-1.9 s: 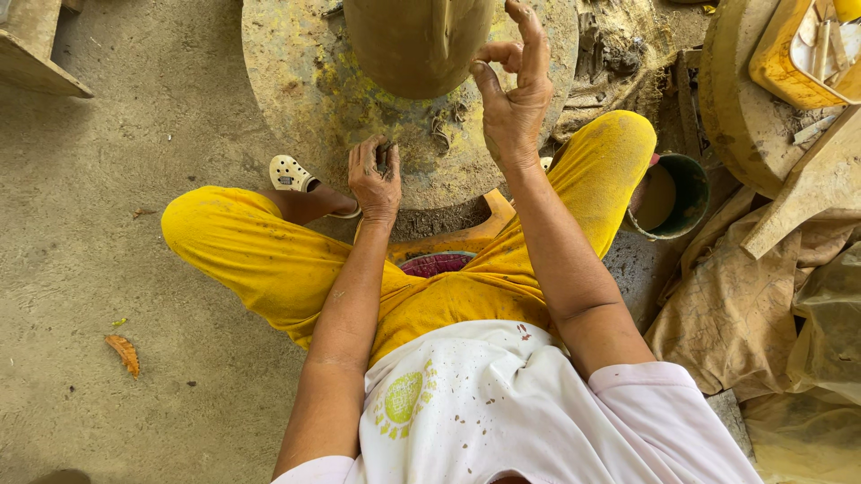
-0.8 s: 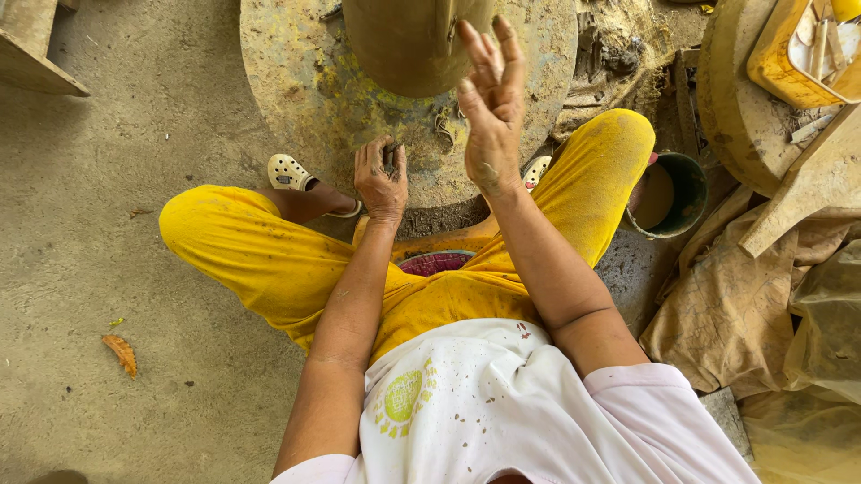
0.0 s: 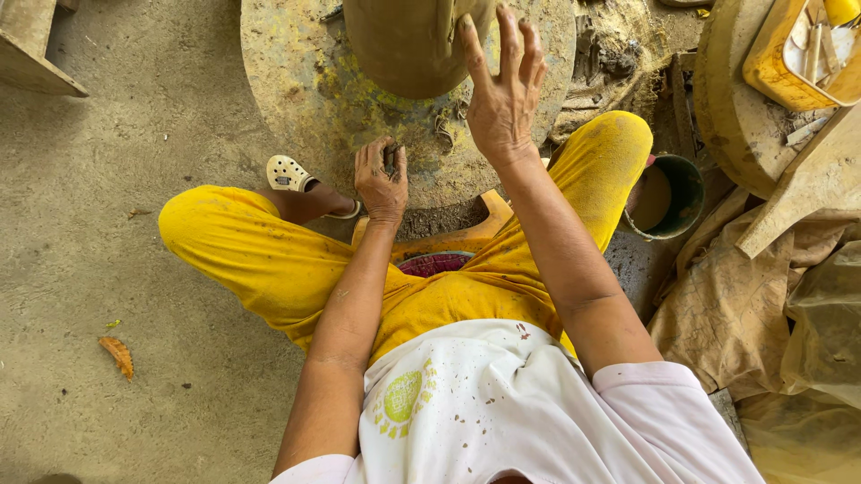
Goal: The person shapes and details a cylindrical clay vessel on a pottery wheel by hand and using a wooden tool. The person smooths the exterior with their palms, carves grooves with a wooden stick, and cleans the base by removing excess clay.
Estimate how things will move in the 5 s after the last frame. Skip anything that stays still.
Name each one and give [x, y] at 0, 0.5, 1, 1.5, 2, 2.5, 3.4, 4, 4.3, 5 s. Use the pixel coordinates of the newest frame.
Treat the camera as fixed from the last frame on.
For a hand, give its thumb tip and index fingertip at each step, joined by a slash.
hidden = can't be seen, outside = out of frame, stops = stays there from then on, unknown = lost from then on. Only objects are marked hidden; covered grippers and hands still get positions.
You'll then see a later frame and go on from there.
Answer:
small lump of clay: [390, 160] [390, 161] [391, 159] [393, 160] [395, 162] [395, 158] [399, 159] [402, 159] [380, 156] [352, 155]
left hand: [399, 148]/[388, 141] [401, 150]/[389, 142] [403, 150]/[391, 142] [404, 149]/[391, 140] [405, 150]/[393, 141] [407, 150]/[394, 142] [408, 151]/[398, 143] [410, 150]/[400, 141] [395, 146]/[386, 140] [363, 141]/[353, 137]
right hand: [497, 63]/[469, 20] [478, 65]/[471, 22] outside [453, 81]/[462, 37] [451, 94]/[460, 43] [443, 92]/[467, 38] [431, 77]/[464, 20] [427, 86]/[469, 21] [543, 99]/[550, 78] [626, 208]/[630, 210]

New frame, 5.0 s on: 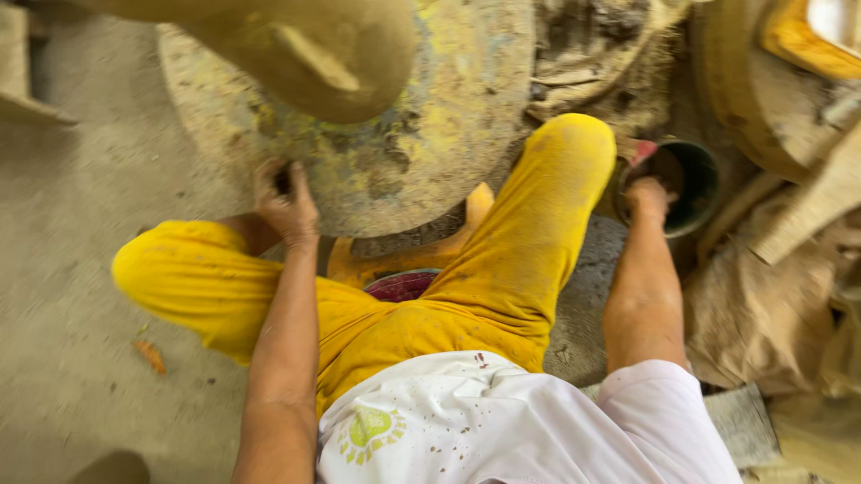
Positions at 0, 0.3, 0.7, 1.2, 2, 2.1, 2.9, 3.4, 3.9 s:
small lump of clay: [282, 180] [294, 180] [289, 184] [283, 181] [297, 183] [298, 186] [301, 184] stops
left hand: [292, 163]/[281, 160] [303, 166]/[292, 164] [299, 165]/[290, 163] [290, 166]/[280, 164] [305, 170]/[292, 166] [306, 169]/[294, 164] [311, 171]/[299, 168] [315, 172]/[302, 168] [316, 176]/[305, 171]
right hand: [629, 189]/[634, 190] [662, 180]/[672, 181] [655, 70]/[650, 76] [306, 48]/[320, 22] [364, 50]/[369, 43] [357, 66]/[385, 35] [240, 76]/[299, 3] [327, 77]/[385, 30] [355, 47]/[359, 45]

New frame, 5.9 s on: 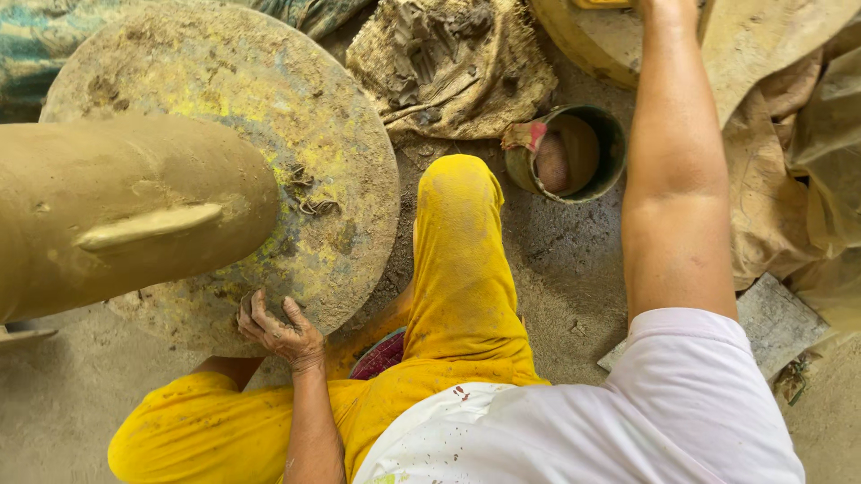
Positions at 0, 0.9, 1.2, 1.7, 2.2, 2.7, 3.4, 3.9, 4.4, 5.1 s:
flat wooden stick: hidden hidden [585, 137] [594, 165] [380, 170] [155, 234] [152, 238] [164, 229] [168, 228] [176, 226]
left hand: [288, 296]/[261, 290] [290, 297]/[260, 288] [299, 300]/[266, 289] [263, 329]/[227, 320] [246, 306]/[207, 302] [267, 302]/[229, 298] [278, 297]/[242, 295] stops

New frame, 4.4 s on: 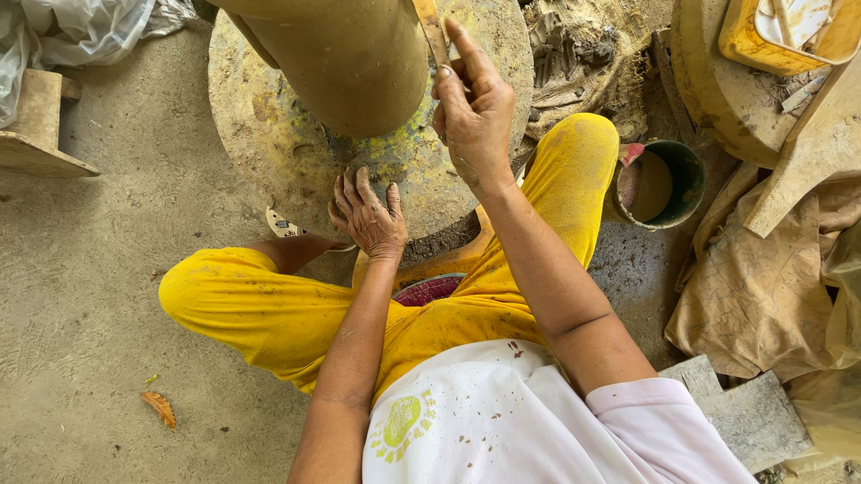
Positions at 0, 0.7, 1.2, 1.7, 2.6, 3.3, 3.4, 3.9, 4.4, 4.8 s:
round pottery wheel: [377, 151] [377, 151] [377, 151] [377, 151] [374, 149] [379, 154] [382, 153] [379, 156] [366, 162] [355, 170]
cylindrical clay vessel: [343, 59] [343, 59] [343, 59] [343, 59] [346, 71] [335, 75] [334, 78] [319, 110] [293, 120] [274, 114]
flat wooden stick: [432, 30] [432, 34] [436, 39] [447, 43] [419, 180] [371, 141] [340, 137] [297, 91] [298, 81] [311, 103]
left hand: [393, 183]/[363, 166] [395, 183]/[363, 166] [395, 183]/[363, 166] [396, 183]/[364, 166] [419, 207]/[421, 184] [366, 213]/[321, 186] [361, 207]/[320, 181] [336, 180]/[297, 162] [354, 182]/[324, 160] [360, 183]/[330, 162]
right hand: [443, 74]/[453, 23] [441, 79]/[449, 31] [443, 85]/[451, 41] [456, 88]/[463, 46] [463, 204]/[454, 197] [427, 158]/[409, 141] [388, 148]/[386, 132] [344, 97]/[342, 79] [354, 88]/[342, 69] [358, 107]/[354, 94]

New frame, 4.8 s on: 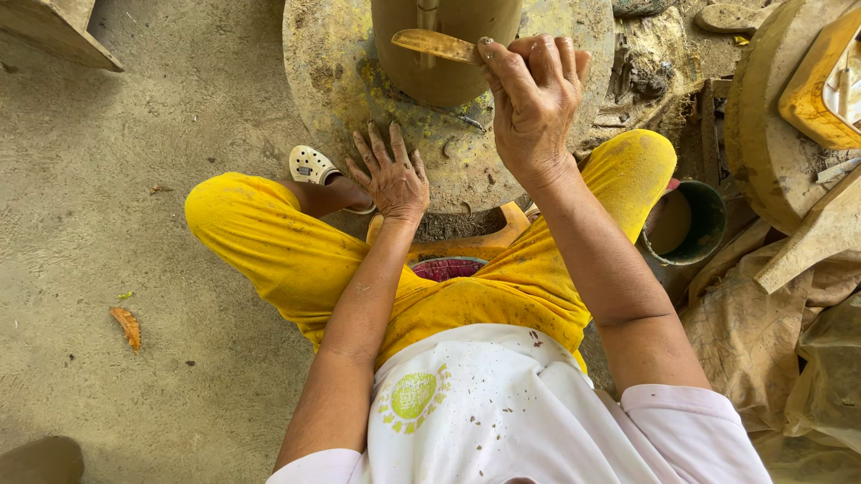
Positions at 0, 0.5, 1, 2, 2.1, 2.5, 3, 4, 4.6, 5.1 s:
round pottery wheel: [444, 126] [444, 126] [444, 126] [444, 126] [444, 126] [444, 126] [442, 123] [447, 120] [514, 96] [514, 96]
cylindrical clay vessel: [441, 27] [441, 27] [441, 27] [441, 27] [441, 27] [443, 45] [443, 39] [461, 39] [445, 4] [445, 4]
flat wooden stick: [439, 46] [440, 46] [447, 48] [441, 79] [443, 74] [441, 113] [797, 98] [805, 181] [643, 173] [806, 121]
left hand: [415, 151]/[391, 123] [418, 153]/[394, 126] [418, 152]/[394, 124] [419, 152]/[395, 125] [419, 153]/[395, 125] [407, 140]/[381, 112] [329, 146]/[306, 143] [450, 177]/[429, 141] [416, 169]/[396, 150] [428, 161]/[395, 136]
right hand: [481, 62]/[486, 47] [481, 58]/[485, 45] [484, 62]/[488, 49] [478, 94]/[481, 79] [480, 87]/[482, 74] [482, 123]/[484, 113] [748, 178]/[767, 162] [759, 217]/[774, 211] [637, 202]/[638, 192] [787, 135]/[798, 123]

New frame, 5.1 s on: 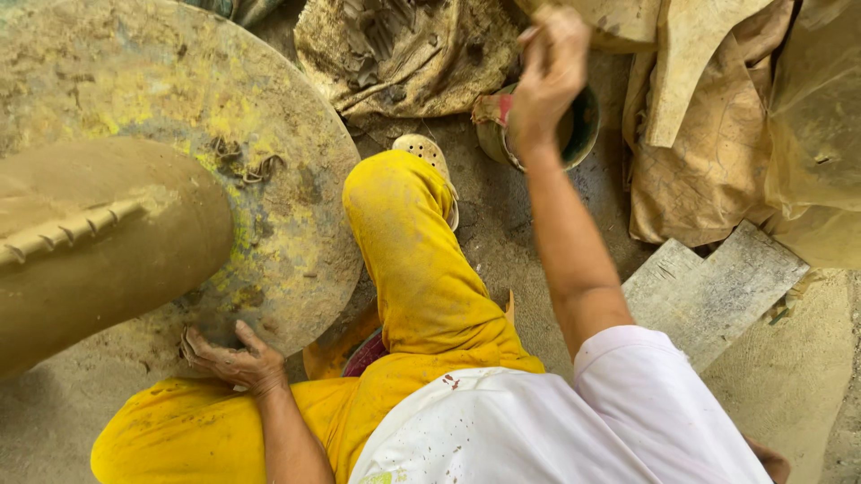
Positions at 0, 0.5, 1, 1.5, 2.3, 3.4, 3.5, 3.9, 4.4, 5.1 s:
round pottery wheel: [253, 222] [253, 222] [207, 274] [223, 306] [196, 365] [196, 365] [196, 365] [214, 321] stops
cylindrical clay vessel: [101, 242] [101, 242] [95, 233] [101, 249] [74, 329] [74, 329] [74, 329] [95, 273] [99, 268] [107, 262]
left hand: [240, 318]/[195, 322] [235, 309]/[190, 312] [218, 309]/[150, 318] [205, 297]/[153, 301] [183, 431]/[179, 438] [239, 405]/[264, 392] [254, 394]/[261, 382] [318, 359]/[279, 343] [304, 362]/[287, 354] [282, 378]/[259, 380]
right hand: [533, 34]/[529, 20] [559, 11]/outside [417, 153]/[401, 161] [302, 224]/[285, 206] [354, 179]/[344, 137] [292, 318]/[285, 322] [289, 318]/[282, 323] [283, 298]/[278, 304] [291, 278]/[288, 281] [289, 274]/[287, 277]

